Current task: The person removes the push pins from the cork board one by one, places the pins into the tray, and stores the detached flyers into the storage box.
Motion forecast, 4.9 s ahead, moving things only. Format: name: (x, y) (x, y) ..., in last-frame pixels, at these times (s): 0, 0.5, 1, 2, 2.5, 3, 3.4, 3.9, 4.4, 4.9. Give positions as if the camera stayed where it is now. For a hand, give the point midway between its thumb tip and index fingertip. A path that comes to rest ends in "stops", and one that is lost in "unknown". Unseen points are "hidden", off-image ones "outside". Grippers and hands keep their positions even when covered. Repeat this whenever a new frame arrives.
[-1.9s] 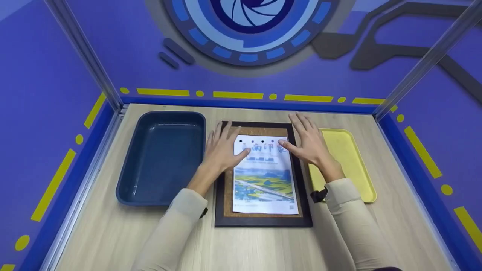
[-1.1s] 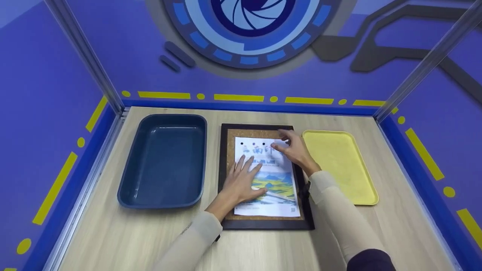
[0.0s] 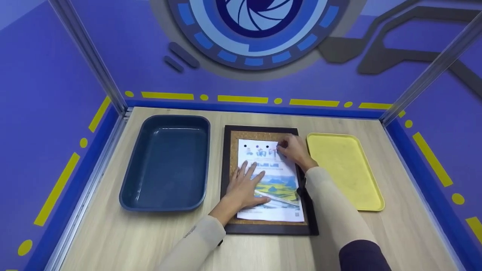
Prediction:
blue push pin: (278, 147) (278, 146) (278, 146) (278, 146) (278, 146) (282, 143) (288, 140) (303, 140) (316, 144) (322, 150)
right hand: (280, 149) (280, 149) (279, 149) (280, 149) (281, 148) (285, 145) (290, 143) (306, 143) (319, 147) (325, 152)

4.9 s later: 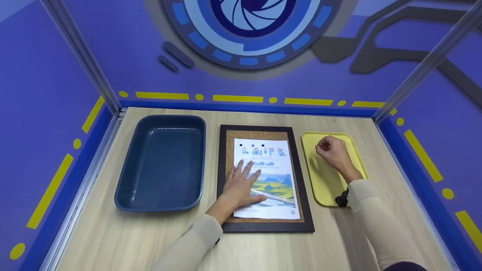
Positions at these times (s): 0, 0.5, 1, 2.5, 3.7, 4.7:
right hand: (320, 150) (320, 155) (319, 159) (298, 151) (267, 146) (267, 149)

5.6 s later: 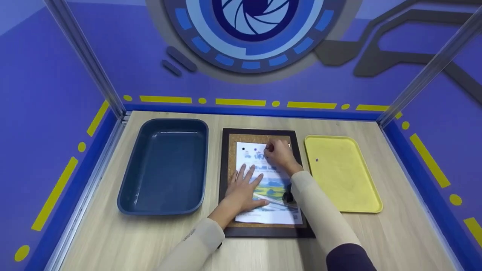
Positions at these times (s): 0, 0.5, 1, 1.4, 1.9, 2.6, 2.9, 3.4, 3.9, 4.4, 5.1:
black push pin: (265, 150) (265, 150) (266, 149) (266, 149) (265, 150) (266, 149) (266, 150) (267, 147) (273, 148) (285, 152) (305, 153)
right hand: (269, 152) (269, 152) (269, 152) (269, 152) (269, 152) (270, 152) (270, 152) (270, 149) (277, 150) (288, 154) (308, 156)

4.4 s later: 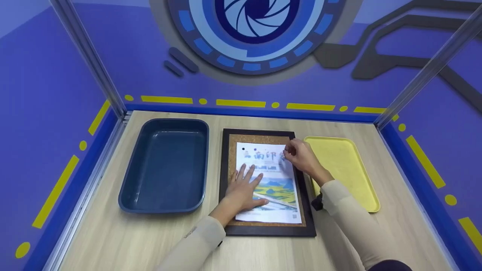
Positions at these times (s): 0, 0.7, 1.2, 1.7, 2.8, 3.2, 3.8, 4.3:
black push pin: (285, 152) (304, 154) (318, 155) (322, 160) hidden hidden (320, 160) (320, 160)
right hand: (288, 155) (307, 157) (321, 158) (327, 162) (321, 159) (300, 154) (273, 152) (261, 151)

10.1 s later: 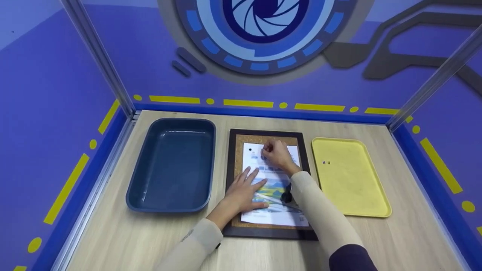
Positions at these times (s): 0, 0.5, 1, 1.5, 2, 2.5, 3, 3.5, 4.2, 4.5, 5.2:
pink push pin: (262, 151) (263, 148) (273, 151) (279, 152) (274, 156) (274, 157) (282, 153) (294, 151) (318, 152) (326, 155) (335, 162)
right hand: (266, 153) (267, 151) (277, 152) (282, 154) (277, 158) (277, 160) (286, 157) (297, 154) (322, 155) (329, 157) (338, 165)

